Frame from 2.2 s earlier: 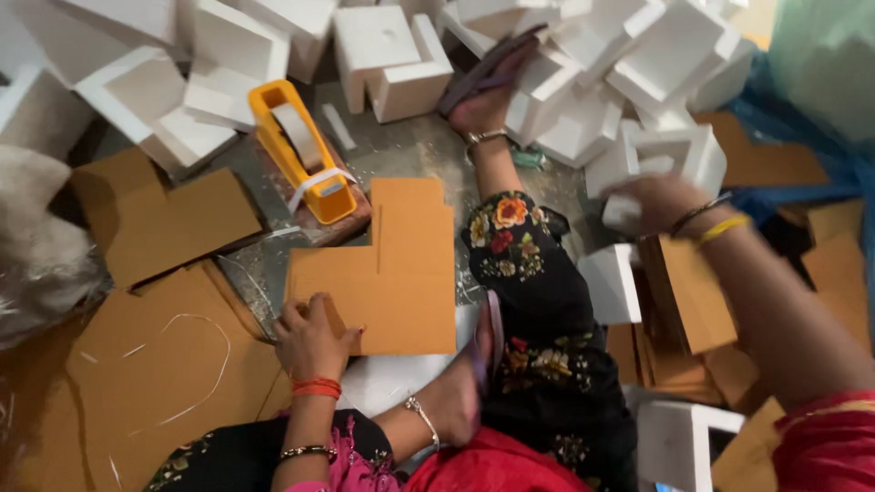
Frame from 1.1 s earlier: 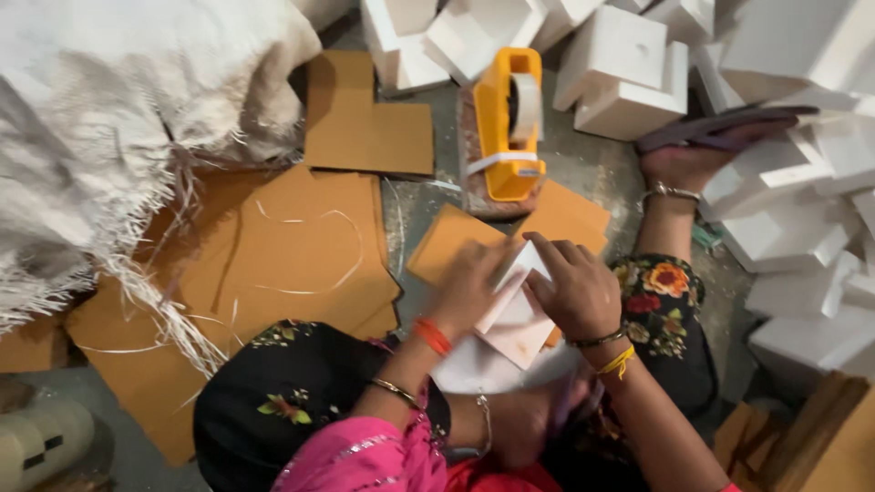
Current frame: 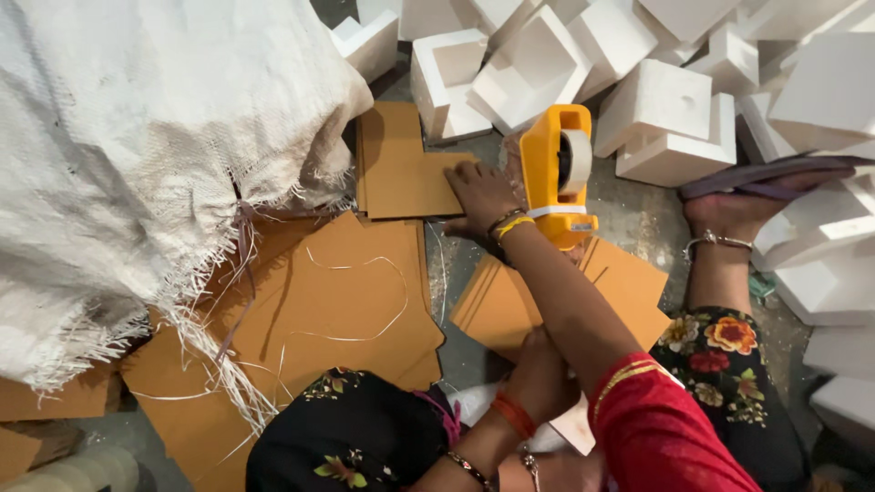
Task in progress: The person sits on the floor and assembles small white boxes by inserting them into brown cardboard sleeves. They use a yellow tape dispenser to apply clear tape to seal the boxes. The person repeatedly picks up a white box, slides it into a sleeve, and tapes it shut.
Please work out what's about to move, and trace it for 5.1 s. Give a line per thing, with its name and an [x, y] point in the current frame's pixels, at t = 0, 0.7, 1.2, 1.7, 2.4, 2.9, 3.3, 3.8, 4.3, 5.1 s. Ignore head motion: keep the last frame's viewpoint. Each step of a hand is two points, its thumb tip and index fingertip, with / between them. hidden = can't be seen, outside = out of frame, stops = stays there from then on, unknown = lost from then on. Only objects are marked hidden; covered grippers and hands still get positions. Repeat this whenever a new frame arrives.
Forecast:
white foam corner piece: [577, 421] [584, 408] [566, 374] [546, 338] [588, 338] [555, 361] [534, 348] [510, 298] [538, 297] [532, 295]
L-shaped brown cardboard sheet: [407, 171] [420, 177] [570, 352] [534, 416] [562, 379] [526, 403] [536, 397] [511, 340] [547, 347] [538, 346]
L-shaped brown cardboard sheet: [608, 290] [608, 290] [608, 290] [608, 290] [608, 290] [634, 331] [590, 332] [527, 273] hidden hidden
L-shaped brown cardboard sheet: hidden hidden hidden hidden hidden hidden [627, 310] [596, 320] [754, 377] [754, 377]
left hand: [574, 368]/[583, 345] [573, 377]/[590, 341] [562, 355]/[557, 316] [549, 352]/[546, 310] [563, 359]/[577, 297] [525, 370]/[540, 308] [551, 365]/[572, 306] [491, 317]/[514, 280] [539, 314]/[558, 278] [526, 314]/[551, 280]
right hand: [447, 230]/[447, 165] [453, 239]/[434, 177] [607, 466]/[571, 401] outside/[579, 469] [579, 462]/[577, 415] [646, 375]/[629, 348] [602, 347]/[583, 350] [606, 341]/[615, 329] [614, 274]/[588, 274] [559, 318]/[580, 323]

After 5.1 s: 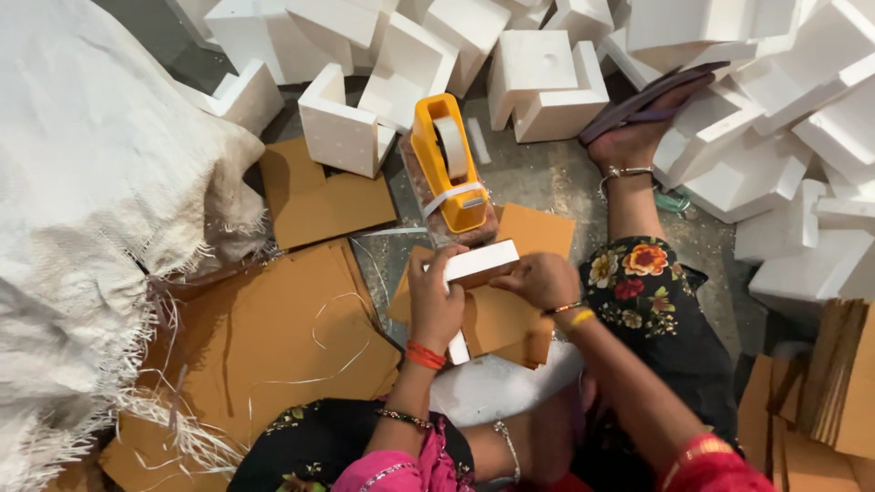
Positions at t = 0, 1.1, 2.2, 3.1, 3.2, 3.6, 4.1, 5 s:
white foam corner piece: [472, 268] [514, 304] [480, 264] [482, 265] [485, 266] [510, 289] [478, 251] [486, 257]
L-shaped brown cardboard sheet: [492, 312] [515, 343] [491, 311] [494, 314] [495, 317] [509, 336] [499, 283] [499, 308]
L-shaped brown cardboard sheet: hidden [489, 280] hidden hidden hidden [503, 268] [467, 308] hidden
left hand: [453, 287]/[463, 251] [483, 316]/[504, 284] [474, 274]/[472, 249] [471, 283]/[477, 250] [472, 284]/[477, 252] [489, 300]/[509, 278] [457, 279]/[455, 250] [474, 266]/[474, 241]
right hand: [497, 282]/[519, 280] [522, 271]/[517, 270] [499, 220]/[493, 211] [509, 240]/[490, 224] [478, 225]/[476, 231] [507, 266]/[498, 260] [547, 276]/[535, 257] [516, 227]/[523, 245]

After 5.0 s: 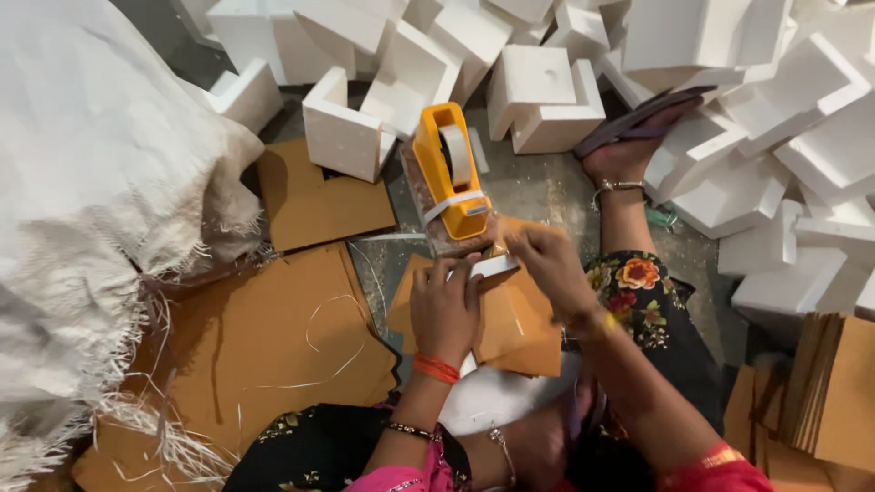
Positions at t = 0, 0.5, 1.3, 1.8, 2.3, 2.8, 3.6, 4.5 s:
white foam corner piece: [485, 271] [489, 278] [601, 333] [495, 329] [509, 313] [510, 307] [629, 421] hidden
L-shaped brown cardboard sheet: [498, 321] [500, 325] [579, 382] hidden hidden hidden hidden hidden
L-shaped brown cardboard sheet: hidden hidden hidden [518, 335] [526, 309] [533, 316] [680, 437] hidden
L-shaped brown cardboard sheet: [533, 321] [533, 321] [533, 321] [533, 321] [533, 321] [533, 321] [533, 321] [514, 312]
left hand: [474, 279]/[474, 255] [484, 288]/[481, 264] [526, 344]/[510, 309] [489, 312]/[468, 275] [497, 284]/[488, 266] [530, 301]/[495, 266] [574, 459]/[605, 386] [469, 324]/[456, 281]
right hand: [512, 241]/[518, 259] [496, 267]/[484, 244] [593, 308]/[574, 290] [511, 216]/[511, 194] [529, 298]/[544, 288] [483, 225]/[496, 228] [629, 355]/[608, 349] [560, 165]/[547, 160]

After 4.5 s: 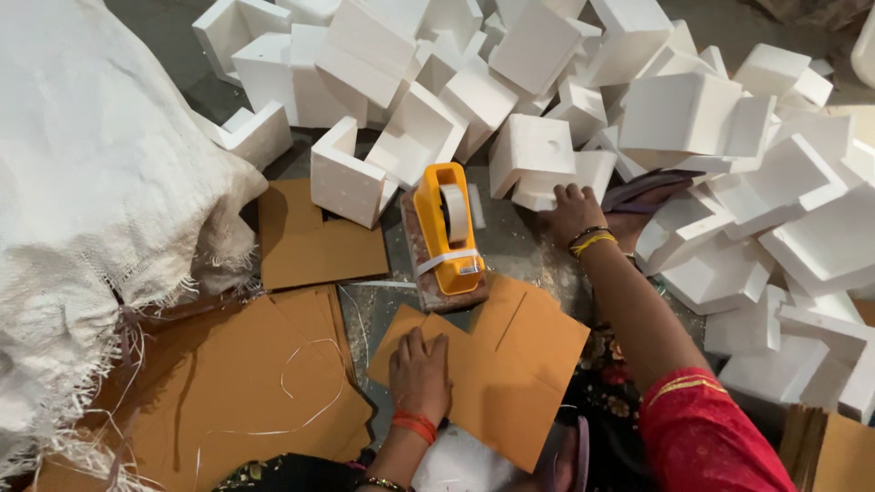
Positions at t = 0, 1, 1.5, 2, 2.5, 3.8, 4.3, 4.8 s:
white foam corner piece: [567, 182] [522, 404] [538, 396] [538, 464] [510, 414] [506, 375] [495, 368] [497, 364]
L-shaped brown cardboard sheet: [312, 243] [312, 243] [312, 243] [300, 237] [475, 336] [501, 424] [488, 424] [496, 421]
L-shaped brown cardboard sheet: [499, 376] [472, 346] [452, 344] stops
left hand: [449, 381]/[442, 335] [451, 364]/[432, 323] [513, 394]/[508, 344] [522, 389]/[520, 352] [493, 374]/[495, 337] [476, 372]/[465, 338] [503, 388]/[462, 336] [473, 394]/[463, 334]
right hand: [556, 228]/[544, 220] [550, 389]/[563, 358] [542, 337]/[538, 295] [352, 282]/[328, 241] [543, 331]/[512, 317] [499, 470]/[474, 421] [484, 480]/[466, 415] [493, 470]/[482, 433]

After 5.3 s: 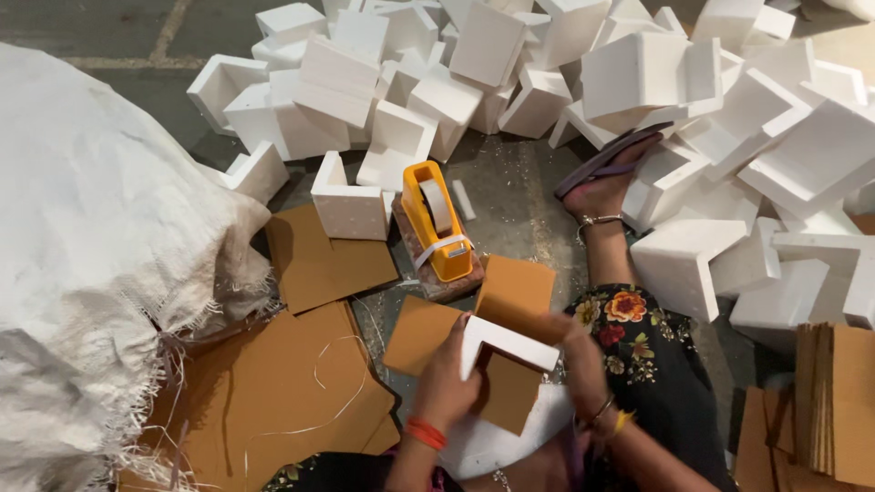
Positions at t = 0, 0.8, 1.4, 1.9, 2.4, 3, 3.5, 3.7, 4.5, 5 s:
white foam corner piece: [499, 343] [467, 317] [470, 314] [500, 353] [474, 318] [466, 312] [466, 305] [473, 306] [510, 356] [465, 306]
L-shaped brown cardboard sheet: [506, 387] [482, 357] [486, 358] [506, 385] [494, 342] [479, 360] [478, 355] [484, 356] [517, 383] [481, 348]
L-shaped brown cardboard sheet: [499, 307] hidden hidden [483, 331] [457, 335] hidden hidden hidden [490, 325] [424, 339]
left hand: [474, 368]/[465, 311] [463, 328]/[457, 302] [453, 342]/[456, 301] [471, 371]/[490, 333] [443, 354]/[442, 324] [466, 325]/[464, 301] [466, 318]/[455, 292] [467, 326]/[457, 295] [491, 367]/[511, 340] [437, 339]/[420, 311]
right hand: [574, 333]/[552, 320] [463, 250]/[481, 266] [483, 334]/[479, 284] [499, 328]/[501, 326] [523, 334]/[512, 314] [484, 262]/[473, 258] [495, 327]/[503, 345] [487, 322]/[508, 307] [514, 316]/[500, 307] [518, 319]/[514, 292]

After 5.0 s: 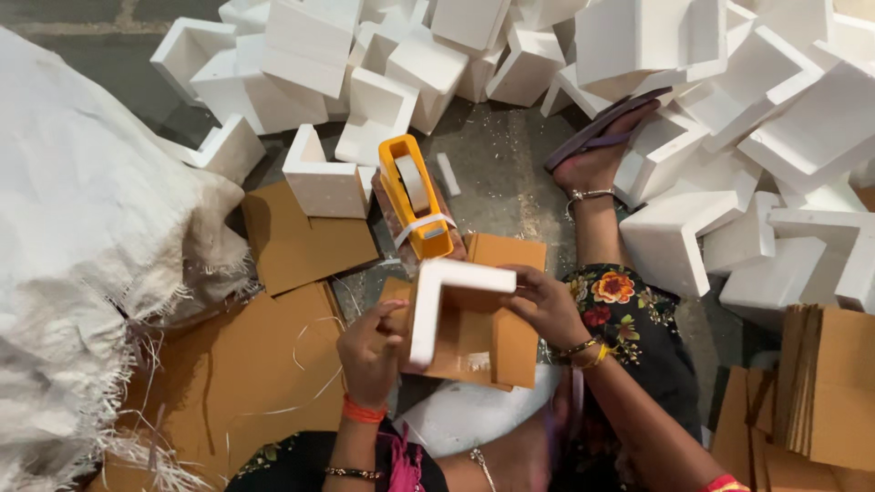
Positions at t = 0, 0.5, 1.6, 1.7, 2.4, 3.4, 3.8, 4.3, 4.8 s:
white foam corner piece: [448, 290] [454, 294] [456, 293] [457, 295] [458, 293] [521, 346] [459, 342] [469, 324] [470, 317]
L-shaped brown cardboard sheet: [462, 335] [469, 341] [471, 340] [471, 341] [472, 341] [494, 371] hidden hidden hidden
L-shaped brown cardboard sheet: [409, 321] hidden hidden hidden hidden [567, 374] [487, 334] [490, 312] [491, 308]
left hand: [416, 327]/[399, 297] [443, 303]/[444, 280] [451, 308]/[446, 280] [451, 308]/[445, 278] [453, 311]/[450, 279] [495, 362]/[456, 308] [445, 321]/[431, 297] [447, 291]/[451, 272] [447, 283]/[451, 267]
right hand: [505, 301]/[502, 272] [429, 212]/[437, 213] [429, 208]/[443, 218] [438, 203]/[450, 219] [474, 268]/[455, 260] [564, 355]/[557, 322] [441, 214]/[445, 211] [481, 308]/[481, 271] [490, 290]/[498, 265]

